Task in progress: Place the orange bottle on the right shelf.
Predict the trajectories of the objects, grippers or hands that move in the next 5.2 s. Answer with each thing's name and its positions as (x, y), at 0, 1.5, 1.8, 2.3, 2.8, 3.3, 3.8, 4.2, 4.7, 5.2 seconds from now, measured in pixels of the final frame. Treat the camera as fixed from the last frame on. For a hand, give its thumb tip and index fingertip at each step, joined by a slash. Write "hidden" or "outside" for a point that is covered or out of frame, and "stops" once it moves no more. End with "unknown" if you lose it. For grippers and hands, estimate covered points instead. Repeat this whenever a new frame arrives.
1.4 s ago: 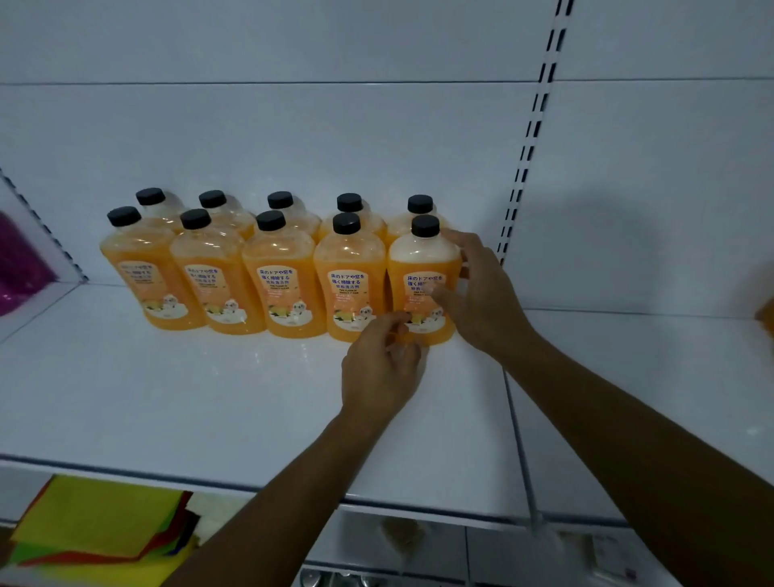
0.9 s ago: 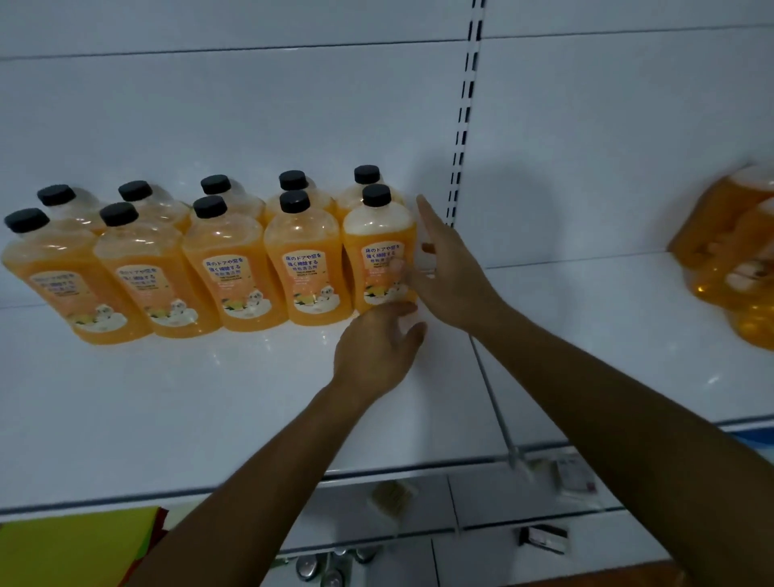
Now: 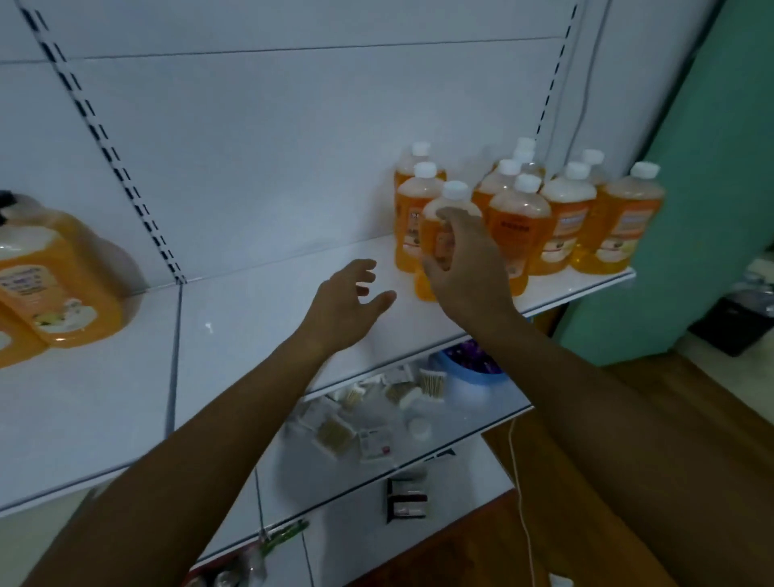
orange bottle with white cap: (445, 242) (286, 229) (282, 225) (260, 188) stops
orange bottle with white cap: (415, 220) (415, 220) (415, 220) (415, 220) (420, 221) (359, 231) (293, 236) stops
orange bottle with white cap: (410, 173) (410, 173) (410, 173) (410, 173) (410, 173) (410, 173) (410, 173) (410, 173) (416, 194) (417, 196)
left hand: (396, 290)/(376, 261) (283, 251)/(267, 243) (280, 247)/(265, 241) (318, 258)/(304, 255) (416, 255)/(409, 235) (355, 261)/(341, 245) (296, 268)/(273, 254) (307, 275)/(287, 290) (400, 243)/(380, 221) (409, 246)/(391, 215)
right hand: (420, 247)/(437, 208) (280, 226)/(289, 184) (275, 222)/(288, 181) (299, 223)/(304, 171) (419, 217)/(446, 168) (361, 228)/(368, 181) (287, 234)/(293, 182) (305, 222)/(314, 178) (407, 192)/(428, 151) (413, 187)/(442, 155)

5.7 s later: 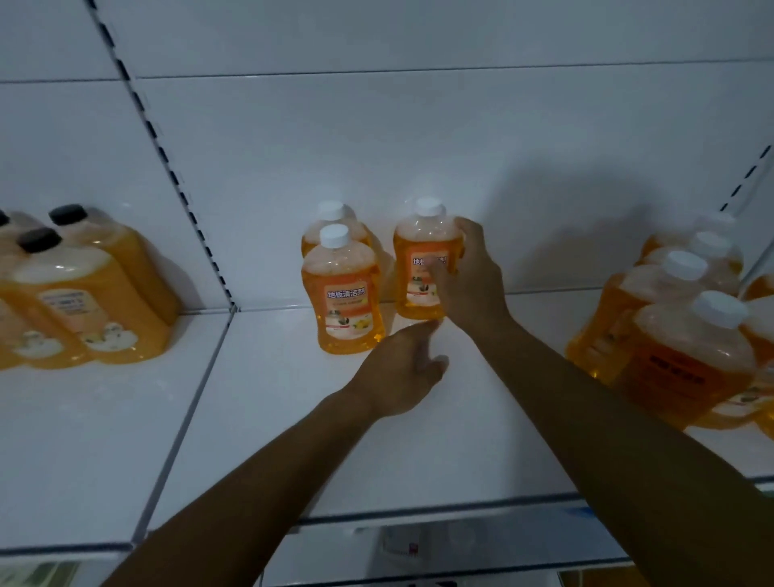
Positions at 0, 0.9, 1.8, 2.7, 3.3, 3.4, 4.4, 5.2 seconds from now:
orange bottle with white cap: (427, 261) (402, 223) stops
orange bottle with white cap: (677, 361) (677, 361) (625, 386) (493, 358) (464, 336) (453, 324) (414, 288) (415, 290)
left hand: (447, 354)/(444, 317) (533, 380)/(530, 360) (618, 459)/(596, 397) (476, 381)/(478, 351) (444, 377)/(436, 354) (440, 365)/(428, 345) (431, 347)/(426, 331) (599, 368)/(591, 329)
right hand: (428, 251)/(454, 218) (486, 288)/(514, 237) (643, 403)/(721, 347) (445, 368)/(456, 292) (467, 323)/(465, 279) (461, 315)/(451, 265) (420, 279)/(424, 217) (689, 312)/(722, 257)

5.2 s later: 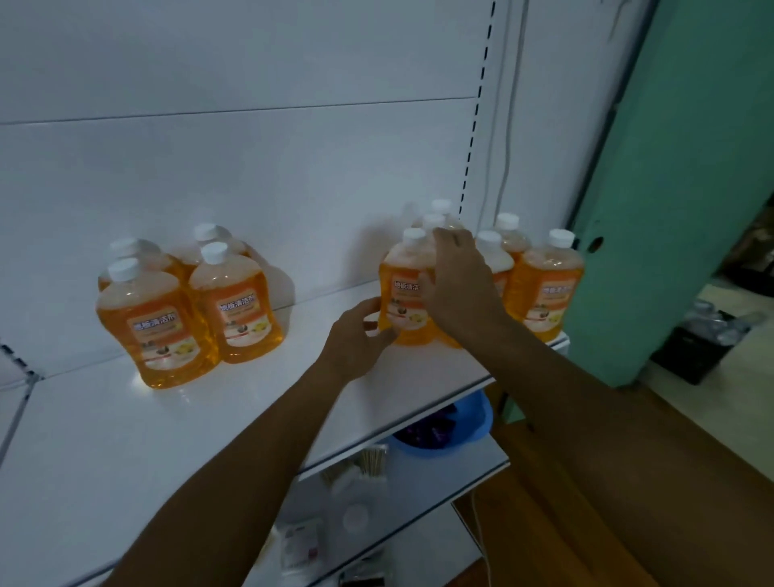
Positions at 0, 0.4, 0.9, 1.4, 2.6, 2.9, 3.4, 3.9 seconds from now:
orange bottle with white cap: (409, 288) (391, 287) (323, 273) (290, 261) (287, 245) stops
orange bottle with white cap: (493, 266) (493, 266) (493, 266) (493, 266) (493, 266) (479, 293) (417, 302) (317, 287)
left hand: (399, 327)/(391, 300) (383, 328)/(383, 301) (334, 321)/(321, 300) (326, 325)/(323, 319) (468, 332)/(445, 298) (470, 322)/(449, 301) (403, 332)/(391, 309) (313, 323)/(296, 306)
right hand: (424, 268)/(433, 227) (408, 282)/(414, 245) (332, 271)/(334, 235) (298, 261)/(298, 227) (487, 284)/(505, 238) (490, 291)/(506, 241) (421, 296)/(431, 251) (314, 283)/(326, 245)

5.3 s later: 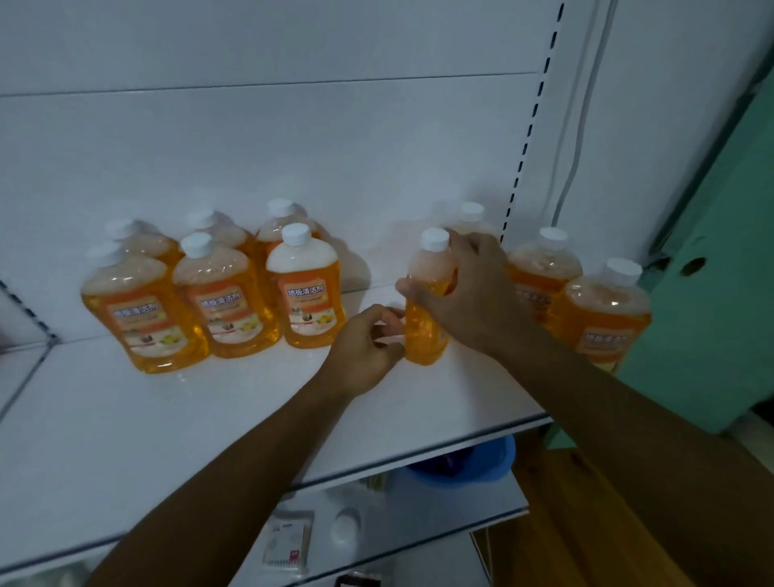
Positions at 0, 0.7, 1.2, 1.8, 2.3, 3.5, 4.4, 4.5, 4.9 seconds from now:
orange bottle with white cap: (428, 297) (407, 285) (365, 244) (371, 218) stops
orange bottle with white cap: (472, 226) (472, 226) (472, 226) (472, 226) (462, 262) (373, 271) stops
orange bottle with white cap: (539, 276) (539, 276) (539, 276) (539, 276) (539, 276) (539, 276) (524, 281) (508, 276) (457, 246)
left hand: (404, 345)/(401, 331) (400, 324)/(398, 298) (399, 293)/(370, 257) (428, 292)/(392, 262) (463, 294)/(447, 273) (400, 319)/(380, 290) (511, 323)/(493, 296) (498, 317)/(474, 294) (463, 279)/(445, 258)
right hand: (401, 279)/(442, 226) (390, 269)/(398, 232) (361, 242)/(356, 209) (388, 207)/(391, 176) (468, 245)/(480, 212) (384, 257)/(378, 224) (532, 267)/(525, 245) (516, 261)/(505, 236) (454, 237)/(456, 216)

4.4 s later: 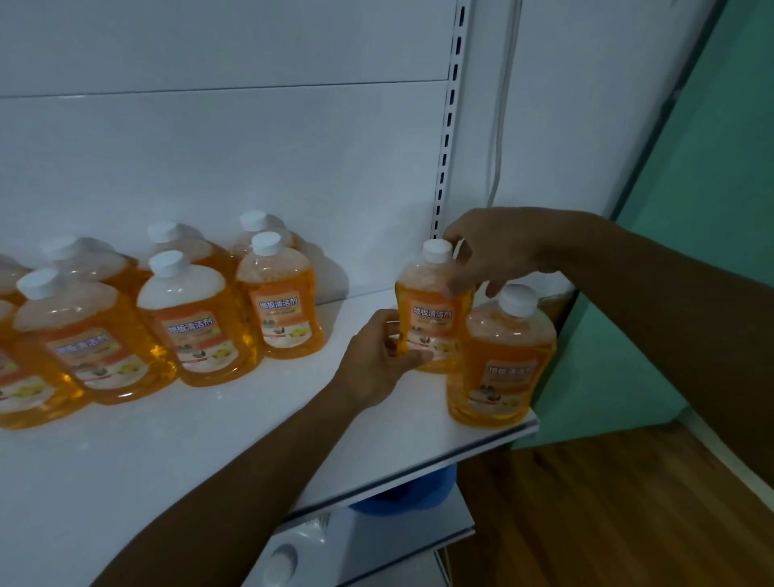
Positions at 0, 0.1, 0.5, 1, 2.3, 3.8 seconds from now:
orange bottle with white cap: (432, 307) (418, 302) (367, 272) (343, 259) stops
orange bottle with white cap: (501, 359) (501, 359) (501, 359) (501, 359) (501, 359) (375, 293)
left hand: (431, 348)/(414, 319) (419, 342)/(395, 316) (378, 303)/(359, 280) (367, 302)/(337, 264) (446, 400)/(415, 358) (381, 342)/(370, 293)
right hand: (441, 291)/(439, 265) (426, 285)/(419, 256) (363, 258)/(365, 235) (344, 250)/(349, 228) (502, 339)/(537, 266) (365, 294)/(391, 241)

